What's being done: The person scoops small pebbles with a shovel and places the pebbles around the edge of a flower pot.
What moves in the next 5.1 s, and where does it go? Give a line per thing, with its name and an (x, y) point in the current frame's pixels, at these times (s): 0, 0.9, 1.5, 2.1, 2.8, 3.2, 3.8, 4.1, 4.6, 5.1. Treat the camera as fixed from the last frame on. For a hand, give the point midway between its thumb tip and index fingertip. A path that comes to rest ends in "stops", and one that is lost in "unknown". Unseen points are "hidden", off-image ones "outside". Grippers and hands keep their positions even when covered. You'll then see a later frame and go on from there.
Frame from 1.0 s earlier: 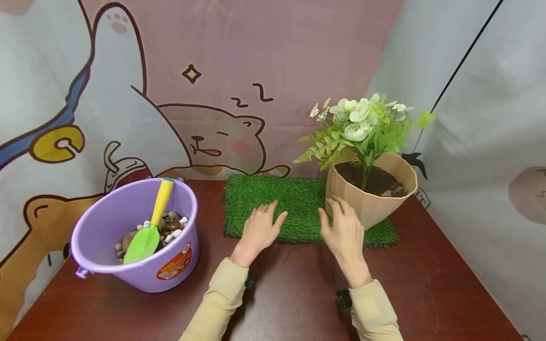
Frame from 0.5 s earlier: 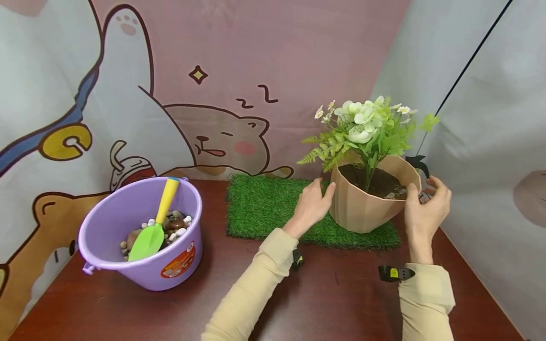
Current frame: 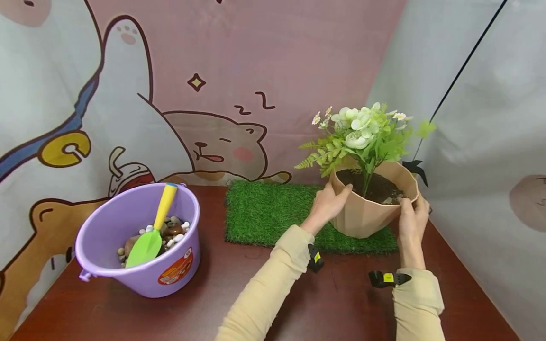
beige flower pot with white flowers: (370, 199) (358, 195) (318, 193) stops
left hand: (347, 180) (334, 190) (298, 189) (291, 181) (255, 187) (184, 191) (83, 236) (84, 245) stops
right hand: (414, 192) (399, 190) (356, 186) (354, 182) (321, 183) (243, 194) (197, 206) stops

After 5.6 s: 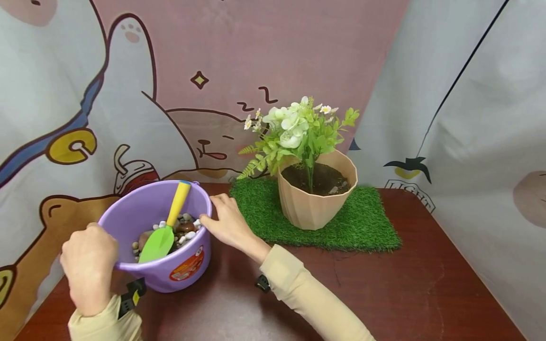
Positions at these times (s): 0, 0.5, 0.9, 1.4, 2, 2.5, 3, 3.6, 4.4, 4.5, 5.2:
purple bucket of pebbles: (157, 237) (174, 239) (186, 241) (206, 243) (233, 247) (254, 250) (278, 254) (298, 256) (309, 259) stops
green shovel with yellow handle: (167, 229) (167, 229) (167, 229) (167, 229) (167, 229) (167, 229) (167, 229) (167, 229) (167, 229) (167, 229) (305, 252)
left hand: (101, 241) (120, 239) (132, 240) (154, 241) (182, 241) (204, 239) (227, 248) (248, 250) (262, 237) (264, 232) (264, 231)
right hand: (210, 207) (227, 211) (238, 213) (258, 218) (284, 225) (308, 229) (331, 233) (350, 237) (359, 232) (354, 223) (314, 238)

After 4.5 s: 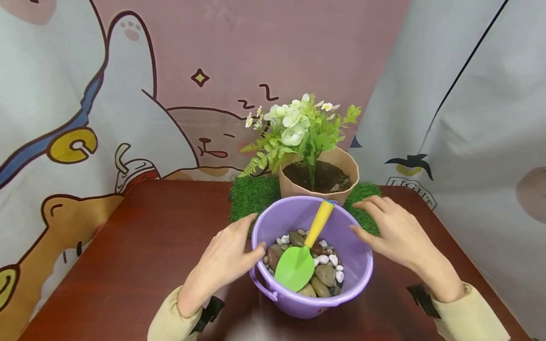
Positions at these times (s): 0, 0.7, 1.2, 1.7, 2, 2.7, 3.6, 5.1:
green shovel with yellow handle: (305, 250) (306, 250) (321, 235) (332, 230) (327, 234) (322, 233) (315, 234) (315, 249)
right hand: (357, 220) (316, 236) (332, 226) (344, 214) (339, 220) (336, 222) (326, 222) (325, 242)

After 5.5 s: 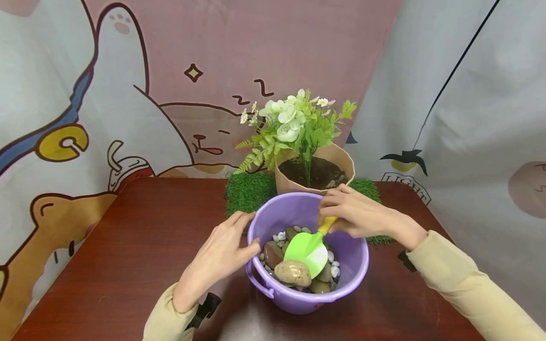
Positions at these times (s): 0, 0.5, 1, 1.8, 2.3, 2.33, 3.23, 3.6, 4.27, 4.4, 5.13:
green shovel with yellow handle: (317, 238) (331, 217) (347, 195) (362, 173) (355, 166) (355, 166) (344, 169) (347, 171) (362, 165) (366, 167) (352, 189)
tan oval pebble: (292, 273) (298, 238) (311, 204) (326, 169) (323, 159) (323, 159) (318, 161) (320, 161) (309, 178) stops
right hand: (330, 231) (348, 213) (367, 192) (383, 173) (376, 166) (375, 166) (359, 171) (362, 172) (385, 166) (393, 168) (383, 182)

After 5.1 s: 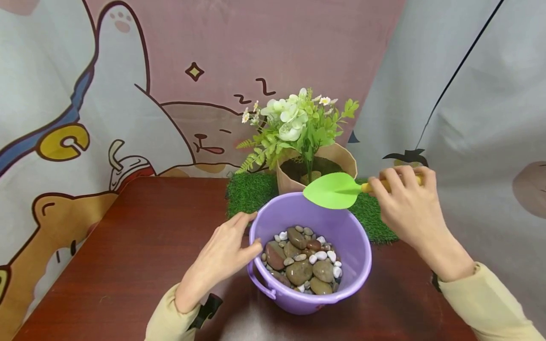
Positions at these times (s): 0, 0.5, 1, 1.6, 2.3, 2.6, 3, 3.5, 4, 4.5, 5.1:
green shovel with yellow handle: (355, 189) (337, 210) (329, 217) (322, 224) (316, 231) (311, 235) (307, 236) (307, 235) (310, 237) (320, 232) (346, 202)
dark brown oval pebble: (297, 238) (297, 238) (297, 238) (284, 243) (271, 249) (268, 253) (265, 251) (265, 250) (267, 255) (275, 250) (302, 206)
right hand: (386, 182) (355, 205) (345, 207) unknown

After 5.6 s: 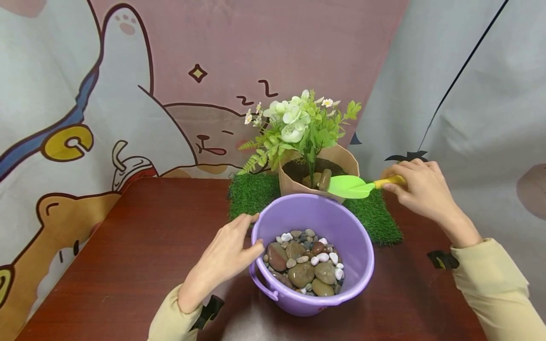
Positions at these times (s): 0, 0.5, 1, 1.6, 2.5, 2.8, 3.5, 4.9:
green shovel with yellow handle: (368, 187) (371, 174) (363, 159) (372, 169) (354, 193) (339, 204) (321, 220) (313, 214)
dark brown oval pebble: (325, 180) (331, 166) hidden hidden hidden hidden hidden hidden
right hand: (391, 182) (392, 171) (385, 160) (394, 167) (381, 185) (362, 196) (334, 212) (323, 205)

